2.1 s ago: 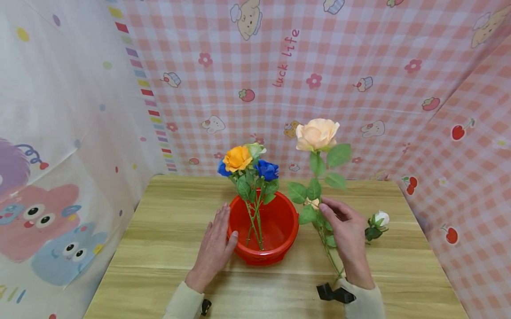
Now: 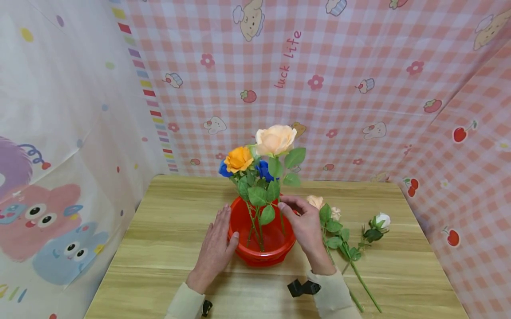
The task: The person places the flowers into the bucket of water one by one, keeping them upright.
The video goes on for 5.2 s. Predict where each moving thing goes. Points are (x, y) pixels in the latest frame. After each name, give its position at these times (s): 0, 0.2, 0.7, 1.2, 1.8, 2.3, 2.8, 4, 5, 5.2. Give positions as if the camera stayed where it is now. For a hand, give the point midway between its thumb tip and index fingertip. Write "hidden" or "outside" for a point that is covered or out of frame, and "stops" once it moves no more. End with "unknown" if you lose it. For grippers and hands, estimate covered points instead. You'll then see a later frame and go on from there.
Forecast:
open peach rose: (276, 180) (273, 185) (264, 190) (258, 192) (256, 192) (254, 193) stops
right hand: (277, 200) (274, 204) (269, 208) (264, 210) (258, 210) (257, 212) (259, 210) (298, 220) (318, 236) (319, 239)

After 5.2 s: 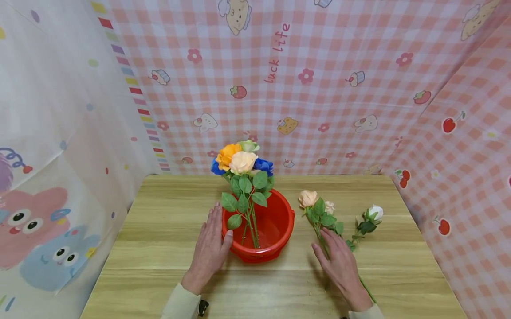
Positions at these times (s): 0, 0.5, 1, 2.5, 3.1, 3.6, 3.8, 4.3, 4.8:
cupped peach rose: (317, 229) (317, 229) (317, 229) (321, 226) (323, 208) (319, 191) (316, 183) (309, 166) (299, 152)
right hand: (314, 234) (315, 238) (318, 240) (321, 232) (321, 220) (316, 210) (314, 204) (305, 192) (295, 184)

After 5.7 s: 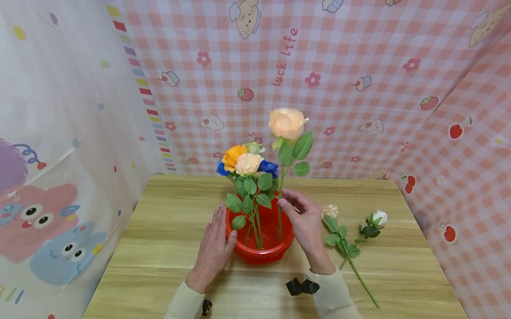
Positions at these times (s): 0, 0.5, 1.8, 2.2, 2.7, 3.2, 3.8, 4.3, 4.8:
cupped peach rose: (283, 169) (275, 183) (266, 189) (264, 190) (262, 187) (268, 191) stops
right hand: (277, 195) (272, 204) (262, 210) (261, 210) (260, 207) (258, 208) (268, 208) (280, 211) (295, 217)

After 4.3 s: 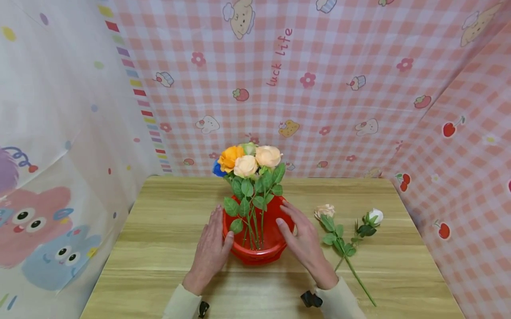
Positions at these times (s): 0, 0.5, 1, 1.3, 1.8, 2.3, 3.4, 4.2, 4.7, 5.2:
white rose: (353, 241) (353, 241) (353, 241) (353, 241) (353, 241) (353, 241) (353, 241) (351, 241) (355, 236) (361, 223)
right hand: (277, 211) (292, 217) (308, 222) (316, 225) (332, 231) (346, 234) (352, 245) (345, 244) (349, 240) (353, 231)

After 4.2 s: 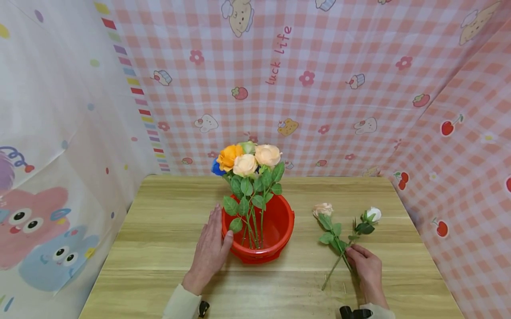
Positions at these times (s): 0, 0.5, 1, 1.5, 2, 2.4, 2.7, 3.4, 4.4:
white rose: (352, 240) (356, 235) (365, 223) (366, 213) (364, 205) (359, 199) (354, 193) (340, 177) (312, 165)
right hand: (344, 242) (348, 239) (352, 230) (352, 222) (350, 217) (345, 211) (340, 207) (324, 198) (299, 188)

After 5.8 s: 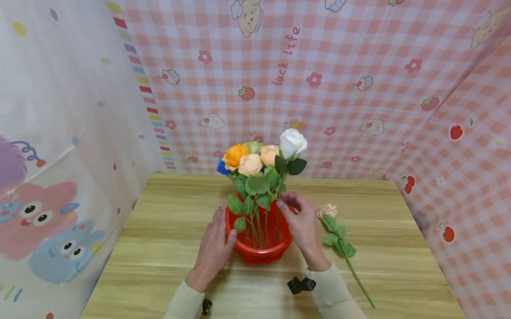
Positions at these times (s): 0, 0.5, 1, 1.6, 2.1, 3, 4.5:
white rose: (282, 181) (272, 187) (268, 189) (265, 196) stops
right hand: (277, 197) (271, 203) (267, 205) (267, 204) (281, 206) (314, 220) (345, 243)

